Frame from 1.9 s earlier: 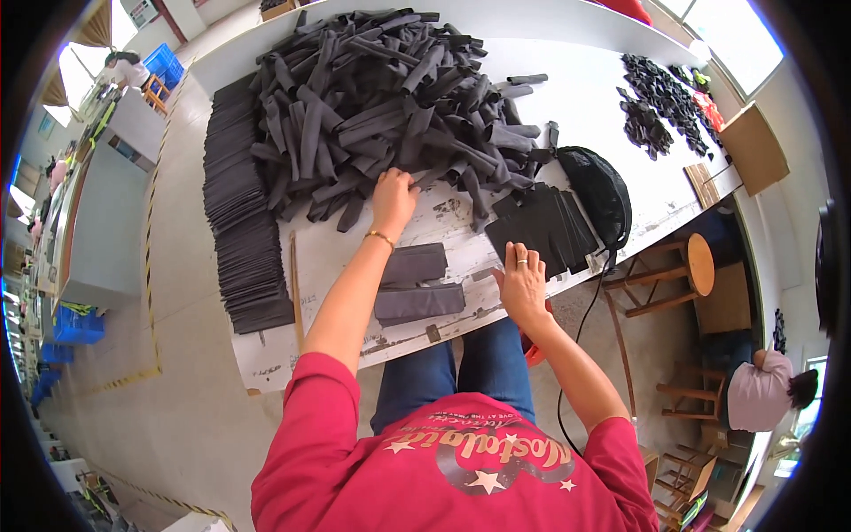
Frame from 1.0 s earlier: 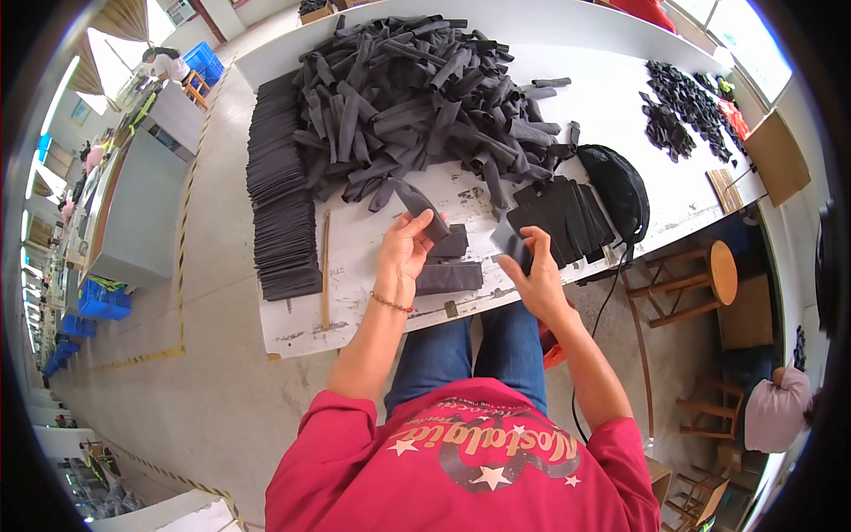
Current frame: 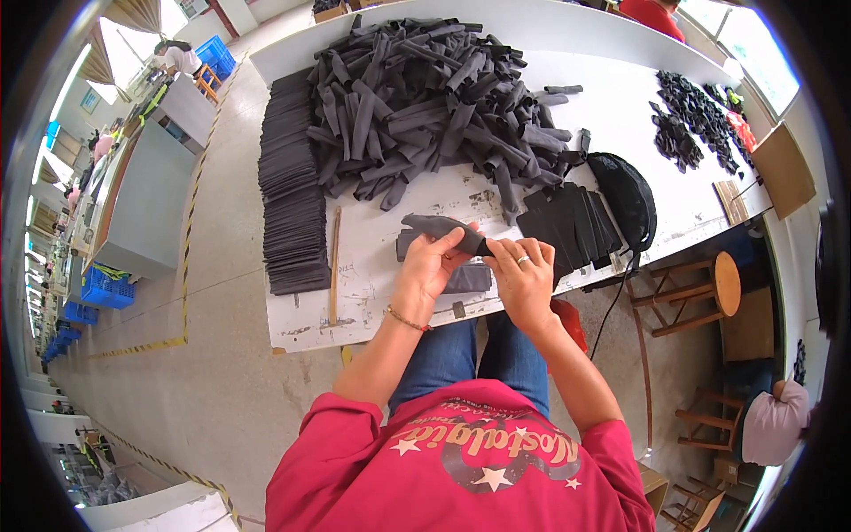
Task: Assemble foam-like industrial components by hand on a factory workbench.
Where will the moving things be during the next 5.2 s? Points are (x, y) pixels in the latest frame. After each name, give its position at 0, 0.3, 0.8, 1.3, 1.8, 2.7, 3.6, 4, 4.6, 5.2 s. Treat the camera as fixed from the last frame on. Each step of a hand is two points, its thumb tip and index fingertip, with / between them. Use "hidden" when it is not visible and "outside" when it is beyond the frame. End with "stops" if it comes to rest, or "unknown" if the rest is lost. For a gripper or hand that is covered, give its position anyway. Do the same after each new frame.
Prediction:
gray fabric sleeve: (444, 233) (423, 228) (417, 237) (426, 240) (421, 243) (413, 242) (434, 269) (437, 254) (430, 244) (447, 277)
left hand: (460, 229)/(459, 220) (460, 224)/(466, 215) (447, 230)/(467, 226) (428, 217)/(449, 212) (438, 226)/(460, 221) (421, 224)/(446, 214) (399, 245)/(406, 238) (394, 258)/(389, 247) (450, 275)/(454, 281) (416, 283)/(408, 285)
right hand: (489, 261)/(493, 242) (472, 270)/(483, 240) (483, 280)/(489, 266) (496, 278)/(499, 269) (481, 270)/(485, 264) (465, 254)/(472, 259) (474, 264)/(475, 264) (476, 282)/(479, 269) (472, 267)/(469, 260) (483, 268)/(483, 262)

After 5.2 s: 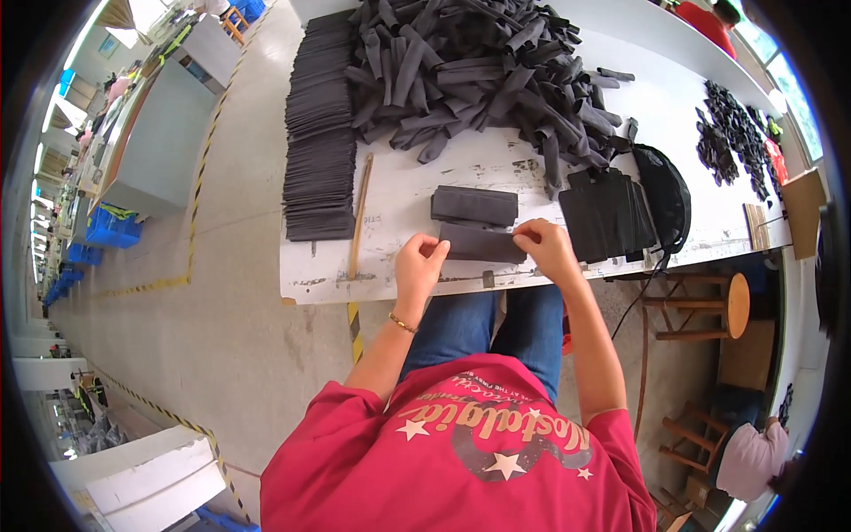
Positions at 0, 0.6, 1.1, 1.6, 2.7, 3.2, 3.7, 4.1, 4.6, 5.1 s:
gray fabric sleeve: (481, 243) (499, 245) stops
gray fabric sleeve: (551, 164) (549, 165) (529, 181) (517, 187) (503, 190) (507, 190) (519, 192) (505, 188) (482, 182) (476, 189)
black foam strip: hidden (551, 227) (544, 261) (564, 234) (573, 241) (556, 236) (561, 224) (542, 225) (526, 228) (520, 229)
black foam strip: hidden hidden hidden hidden (596, 212) (594, 250) stops
left hand: (446, 244)/(436, 245) (555, 171)/(533, 168) (520, 172)/(526, 176) (514, 185)/(516, 182) (503, 182)/(503, 181) (510, 183)/(509, 182) (527, 191)/(524, 185) (532, 199)/(531, 181) (510, 182)/(526, 182) (493, 180)/(509, 184)
right hand: (518, 240)/(519, 233) (560, 255)/(568, 234) (564, 286)/(561, 269) (565, 247)/(578, 241) (582, 222)/(598, 208) (557, 251)/(567, 227) (566, 237)/(569, 222) (541, 237)/(552, 213) (523, 238)/(537, 220) (518, 249)/(528, 241)

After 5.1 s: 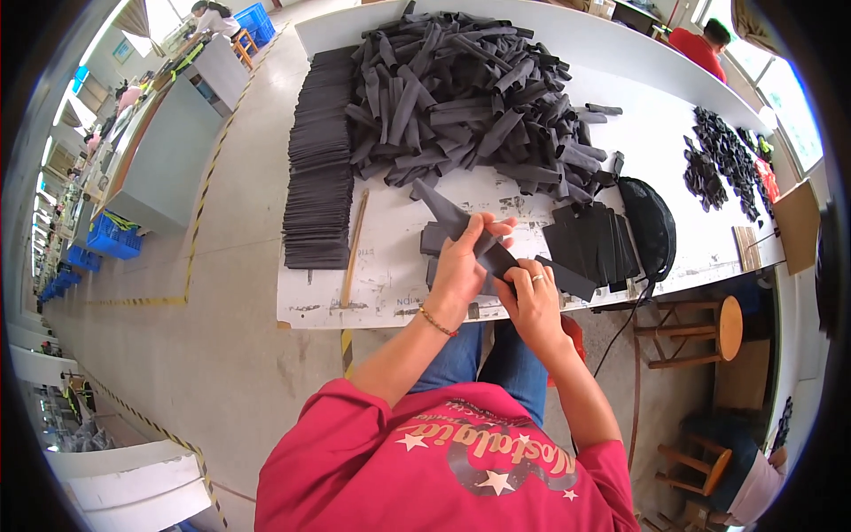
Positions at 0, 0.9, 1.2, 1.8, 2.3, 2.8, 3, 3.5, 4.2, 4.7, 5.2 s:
gray fabric sleeve: (459, 226) (458, 233) (460, 239) (457, 239) (458, 234) (438, 232) (442, 228) (459, 239) (391, 208) (426, 227) (447, 250)
left hand: (478, 218)/(493, 221) (481, 228)/(501, 228) (457, 216)/(476, 211) (454, 217)/(475, 213) (440, 211)/(463, 203) (418, 210)/(436, 200) (415, 201)/(435, 191) (438, 214)/(457, 205) (362, 182)/(377, 173) (405, 201)/(426, 193) (407, 222)/(419, 219)
right hand: (500, 282)/(509, 274) (506, 276)/(508, 268) (506, 276)/(508, 268) (504, 272)/(507, 265) (531, 254)/(536, 251) (515, 291)/(522, 263) (496, 271)/(510, 258) (487, 255)/(493, 254) (470, 282)/(472, 285) (467, 255)/(466, 264) (490, 257)/(489, 251)

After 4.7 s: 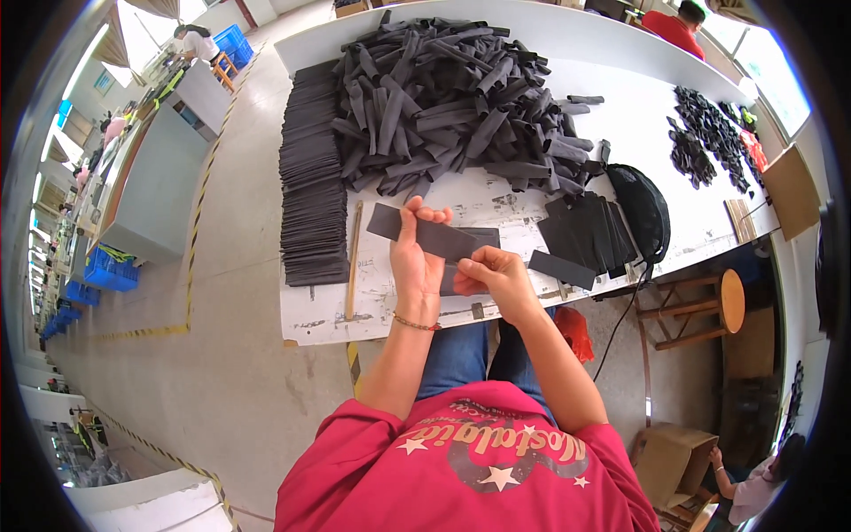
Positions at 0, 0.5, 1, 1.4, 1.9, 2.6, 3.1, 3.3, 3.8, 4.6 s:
gray fabric sleeve: (423, 233) (447, 252) (459, 244) (434, 247) stops
black foam strip: (562, 270) (562, 270) (562, 270) (550, 258) (554, 260) (564, 267) (567, 257) (566, 254) (536, 257) (499, 263)
gray fabric sleeve: (517, 170) (517, 170) (517, 170) (517, 170) (482, 170) (472, 207) (494, 222) (494, 223) (463, 212) (430, 216)
left hand: (399, 209)/(419, 199) (403, 229)/(414, 226) (429, 229)/(424, 224) (498, 165)/(499, 157) (473, 175)/(468, 172) (472, 206)/(475, 204) (490, 219)/(499, 215) (492, 222)/(500, 215) (500, 219)/(516, 218) (475, 217)/(491, 216)
right hand: (465, 256)/(466, 265) (488, 255)/(486, 250) (487, 241)/(494, 235) (553, 284)/(557, 266) (550, 267)/(546, 249) (525, 281)/(540, 252) (535, 267)/(543, 251) (537, 264)/(545, 247) (519, 274)/(532, 249) (506, 278)/(514, 260)

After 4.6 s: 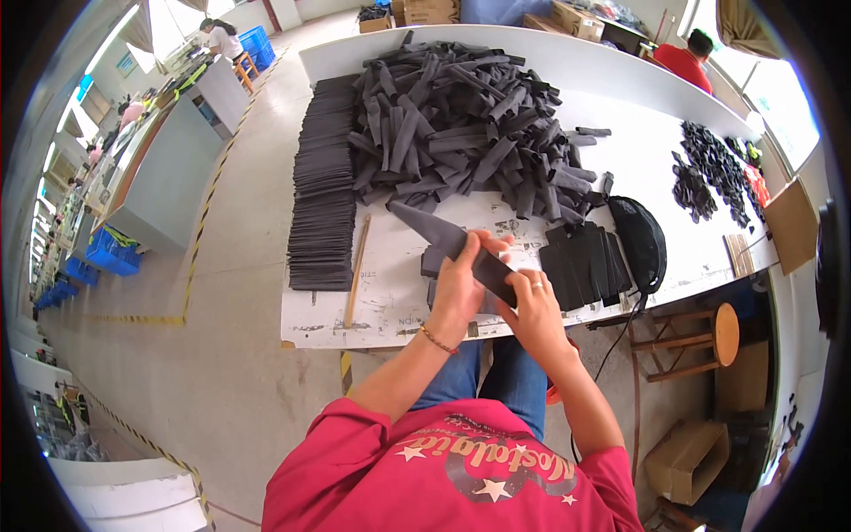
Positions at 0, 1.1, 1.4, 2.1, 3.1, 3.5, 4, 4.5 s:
gray fabric sleeve: (435, 231) (442, 250) (433, 235) (440, 238) (456, 251) (457, 250) (455, 251) (441, 249)
left hand: (477, 236)/(492, 236) (473, 249)/(489, 247) (440, 216)/(452, 211) (446, 211)/(458, 221) (463, 241)/(489, 238) (467, 241)/(491, 239) (464, 243)/(488, 240) (432, 226)/(458, 215)
right hand: (503, 296)/(511, 279) (497, 295)/(502, 284) (514, 305)/(518, 293) (506, 299)/(513, 296) (501, 288)/(505, 283) (499, 286)/(504, 281) (496, 286)/(499, 281) (493, 268)/(498, 266)

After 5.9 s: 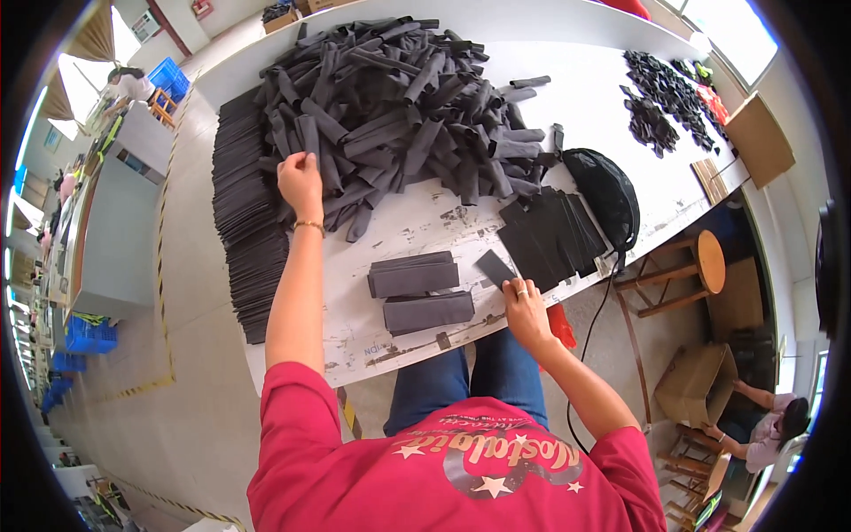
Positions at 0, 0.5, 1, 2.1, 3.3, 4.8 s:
gray fabric sleeve: (310, 146) (377, 216) (408, 252) (387, 278) (413, 280) (412, 298)
black foam strip: (499, 271) (521, 289) (486, 297) (464, 296) hidden hidden
left hand: (310, 155)/(303, 156) (364, 212)/(374, 215) (409, 234)/(411, 232) (440, 261)/(454, 249) (429, 256)/(448, 240) (372, 270)/(381, 259)
right hand: (507, 300)/(509, 283) (537, 303)/(528, 289) (485, 314)/(493, 286) (468, 311)/(476, 281) (472, 294)/(481, 291) (461, 292)/(466, 286)

